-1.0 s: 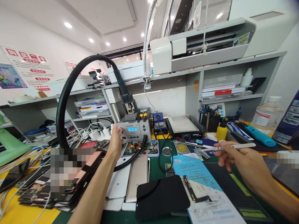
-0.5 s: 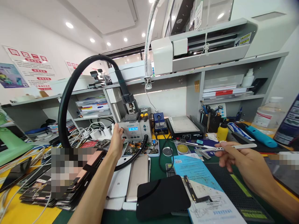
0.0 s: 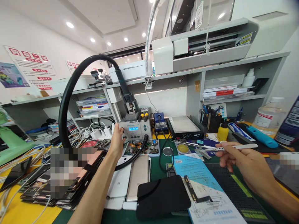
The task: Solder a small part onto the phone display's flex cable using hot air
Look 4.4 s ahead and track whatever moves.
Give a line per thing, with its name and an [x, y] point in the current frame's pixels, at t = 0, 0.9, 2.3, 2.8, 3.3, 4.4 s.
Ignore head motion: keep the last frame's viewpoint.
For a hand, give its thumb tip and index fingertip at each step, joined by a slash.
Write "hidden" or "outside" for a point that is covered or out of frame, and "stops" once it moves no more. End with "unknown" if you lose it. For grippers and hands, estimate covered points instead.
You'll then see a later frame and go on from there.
right hand: [220, 142]/[216, 149] [220, 142]/[216, 148] [221, 142]/[224, 149] [221, 142]/[223, 149] [223, 142]/[220, 146] [223, 141]/[223, 147]

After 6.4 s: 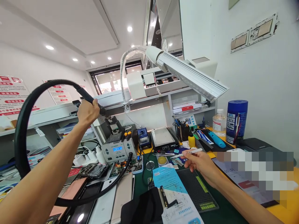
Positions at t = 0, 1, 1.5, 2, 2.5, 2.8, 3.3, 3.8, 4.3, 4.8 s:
dark gray hot air gun with teal ring: [96, 105] [107, 147] [129, 152] [128, 153] [129, 154] [131, 154] [133, 154] stops
metal tweezers: [186, 154] [181, 174] [181, 176] [180, 180] stops
left hand: [98, 102]/[92, 101] [114, 152]/[121, 148] [135, 158]/[139, 156] [135, 159]/[138, 158] [135, 161]/[139, 157] [137, 161]/[140, 158] [139, 161]/[141, 159] [138, 161]/[141, 159] [140, 162]/[142, 160] [141, 163]/[142, 160]
right hand: [181, 151]/[183, 154] [178, 173]/[181, 177] [177, 176]/[180, 182] [178, 182]/[178, 184] stops

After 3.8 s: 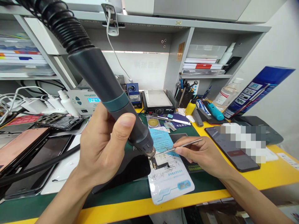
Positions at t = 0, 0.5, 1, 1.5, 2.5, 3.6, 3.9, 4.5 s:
dark gray hot air gun with teal ring: [117, 103] [118, 104] [119, 105] [118, 105] [120, 107] stops
left hand: [128, 116]/[133, 115] [132, 119]/[134, 116] [133, 120]/[134, 117] stops

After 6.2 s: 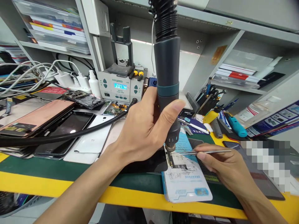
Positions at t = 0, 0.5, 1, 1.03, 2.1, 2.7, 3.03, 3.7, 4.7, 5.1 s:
left hand: [181, 103]/[173, 107] [181, 103]/[173, 106] [183, 107]/[173, 109] stops

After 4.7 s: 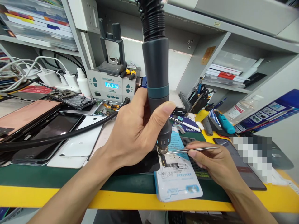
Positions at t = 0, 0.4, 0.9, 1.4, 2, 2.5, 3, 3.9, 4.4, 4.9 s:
dark gray hot air gun with teal ring: [158, 92] [158, 92] [155, 90] [155, 90] [154, 90] [156, 91] [155, 90] [157, 87] [162, 85] [161, 85]
left hand: [174, 106]/[163, 109] [172, 106]/[161, 110] [169, 105]/[160, 108] [169, 104]/[162, 108] [169, 104]/[162, 108] [170, 105]/[162, 109] [169, 105]/[163, 109] [170, 103]/[163, 107] [174, 100]/[166, 105] [174, 99]/[167, 104]

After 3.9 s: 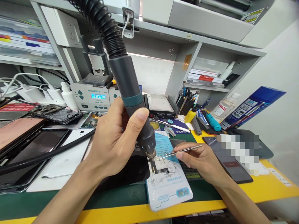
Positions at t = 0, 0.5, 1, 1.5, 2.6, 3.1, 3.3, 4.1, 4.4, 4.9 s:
dark gray hot air gun with teal ring: [133, 100] [136, 97] [136, 97] [141, 101] [158, 96] [160, 97] [160, 98] [162, 97] [164, 98] [159, 97]
left hand: [145, 114]/[142, 116] [148, 110]/[144, 114] [148, 109]/[145, 113] [152, 111]/[145, 118] [166, 103]/[150, 115] [170, 104]/[155, 116] [170, 107]/[156, 117] [171, 104]/[154, 116] [174, 107]/[154, 119] [169, 107]/[151, 117]

